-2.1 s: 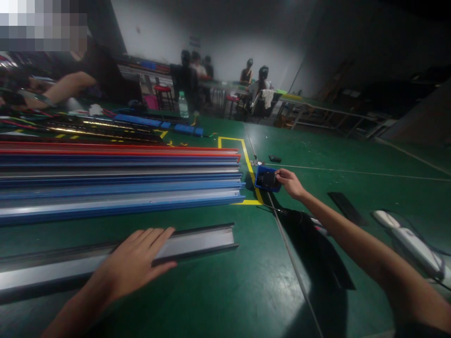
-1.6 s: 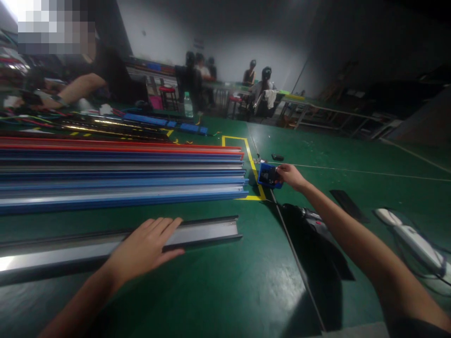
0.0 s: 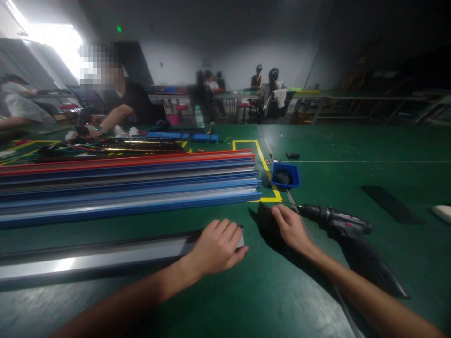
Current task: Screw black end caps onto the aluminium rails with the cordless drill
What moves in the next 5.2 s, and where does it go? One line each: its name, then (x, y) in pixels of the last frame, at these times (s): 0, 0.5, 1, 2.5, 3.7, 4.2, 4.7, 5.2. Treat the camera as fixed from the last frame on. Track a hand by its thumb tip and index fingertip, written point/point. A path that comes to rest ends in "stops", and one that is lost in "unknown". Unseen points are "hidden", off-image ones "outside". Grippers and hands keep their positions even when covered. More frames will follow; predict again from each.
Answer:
black end cap: (265, 216) (266, 221) (268, 228) (258, 227) (241, 229) (239, 229) (230, 232) (230, 233)
black-edged aluminium rail: (106, 258) (104, 257) (117, 256) (127, 254) (90, 258) (117, 251) (125, 250) (130, 249)
left hand: (245, 247)/(240, 230) (248, 253)/(238, 226) (248, 253)/(238, 226) (246, 255)/(239, 227) (235, 253)/(229, 230) (230, 252)/(224, 231) (231, 252)/(225, 232) (231, 253)/(230, 226)
right hand: (272, 208)/(270, 217) (264, 232)/(264, 208) (272, 242)/(266, 217) (283, 207)/(278, 226) (251, 231)/(247, 226) (249, 231)/(238, 222) (240, 237)/(236, 231) (240, 236)/(233, 230)

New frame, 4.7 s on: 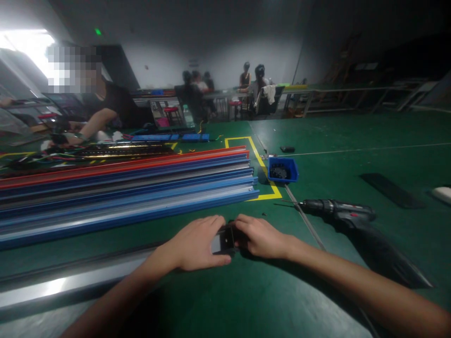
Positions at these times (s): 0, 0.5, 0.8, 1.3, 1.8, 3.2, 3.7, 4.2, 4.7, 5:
black-edged aluminium rail: (99, 274) (106, 272) (106, 270) (113, 269) (111, 267) (126, 269) (133, 267) (131, 266) (128, 268) (122, 270)
left hand: (230, 260)/(222, 237) (230, 261)/(227, 230) (230, 260)/(235, 227) (229, 260)/(235, 231) (231, 256)/(234, 229) (230, 260)/(233, 233) (229, 259)/(232, 235) (230, 259)/(231, 237) (230, 259)/(232, 233) (229, 261)/(233, 229)
right hand: (240, 241)/(234, 234) (239, 240)/(231, 233) (238, 240)/(233, 235) (241, 261)/(233, 235) (234, 255)/(228, 229) (238, 265)/(232, 231) (235, 264)/(233, 235) (235, 265)/(233, 236) (255, 248)/(241, 225) (267, 218)/(262, 211)

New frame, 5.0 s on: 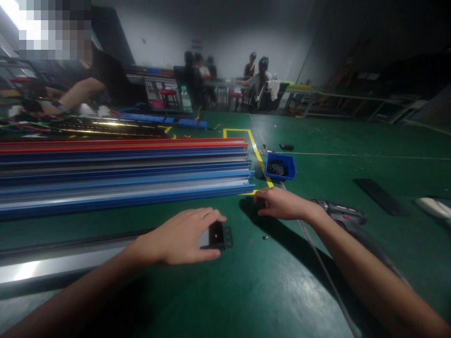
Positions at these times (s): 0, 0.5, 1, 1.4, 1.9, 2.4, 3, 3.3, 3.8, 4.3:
right hand: (260, 213)/(256, 206) (260, 207)/(259, 211) (269, 192)/(263, 194) (268, 198)/(267, 199) (274, 199)/(271, 201) (276, 198)/(274, 201) stops

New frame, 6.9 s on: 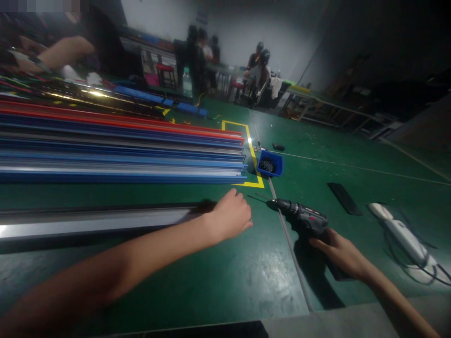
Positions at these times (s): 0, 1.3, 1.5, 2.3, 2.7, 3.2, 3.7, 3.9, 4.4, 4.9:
black end cap: hidden (213, 218) (213, 218) (213, 218) (216, 219) (217, 219) (215, 220) (213, 221) (209, 218) (203, 211)
black cordless drill: (310, 223) (313, 230) (312, 229) (307, 224) (308, 226) (308, 211) (277, 211) (284, 213) (287, 206) (282, 208)
black-edged aluminium rail: (99, 223) (99, 223) (99, 223) (99, 223) (85, 225) (69, 230) (54, 230) (68, 227) (96, 220) (86, 216)
left hand: (252, 224)/(240, 216) (231, 192)/(232, 197) (230, 190)/(233, 195) (232, 196)/(233, 192) (223, 230)/(218, 216) (219, 226)/(216, 219) (219, 227)/(214, 219) (218, 227)/(216, 219) (211, 223)/(209, 217) (208, 219)/(205, 208)
right hand: (312, 237)/(315, 235) (318, 226)/(308, 236) (316, 223)/(307, 234) (315, 224)/(296, 220) (316, 227)/(297, 220) (318, 219)/(303, 215) (287, 226)/(271, 222) (297, 233)/(281, 229) (296, 226)/(282, 219) (295, 232)/(272, 228)

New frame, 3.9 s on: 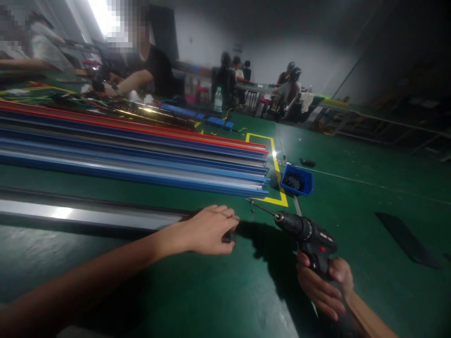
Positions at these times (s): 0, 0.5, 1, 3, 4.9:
black end cap: (228, 236) (224, 231) (219, 222) (225, 220) (225, 220)
black cordless drill: (315, 244) (319, 237) (312, 240) (313, 234) (316, 243)
black-edged aluminium rail: (106, 216) (127, 214) (121, 209) (103, 212) (103, 212)
left hand: (232, 244)/(231, 234) (226, 238)/(224, 230) (223, 232)/(221, 219) unknown
right hand: (332, 275)/(309, 264) (331, 265)/(311, 251) (329, 273)/(296, 259) (320, 244)/(302, 253) (317, 267)/(303, 261)

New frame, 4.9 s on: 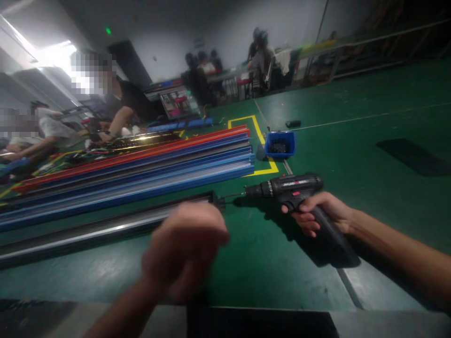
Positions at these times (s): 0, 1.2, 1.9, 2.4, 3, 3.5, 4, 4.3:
black-edged aluminium rail: (109, 228) (122, 228) (131, 225) (135, 224) (138, 224) (148, 222) (151, 223) (138, 223)
left hand: (201, 208)/(213, 204) (218, 193)/(222, 197) (213, 195)/(223, 191) (212, 200)/(223, 198) stops
right hand: (302, 210)/(289, 210) (303, 209)/(288, 211) (304, 213)/(286, 215) (303, 213)/(286, 214) (303, 214)/(286, 215) (311, 207)/(285, 205) (308, 201)/(286, 201) (310, 209)/(291, 210)

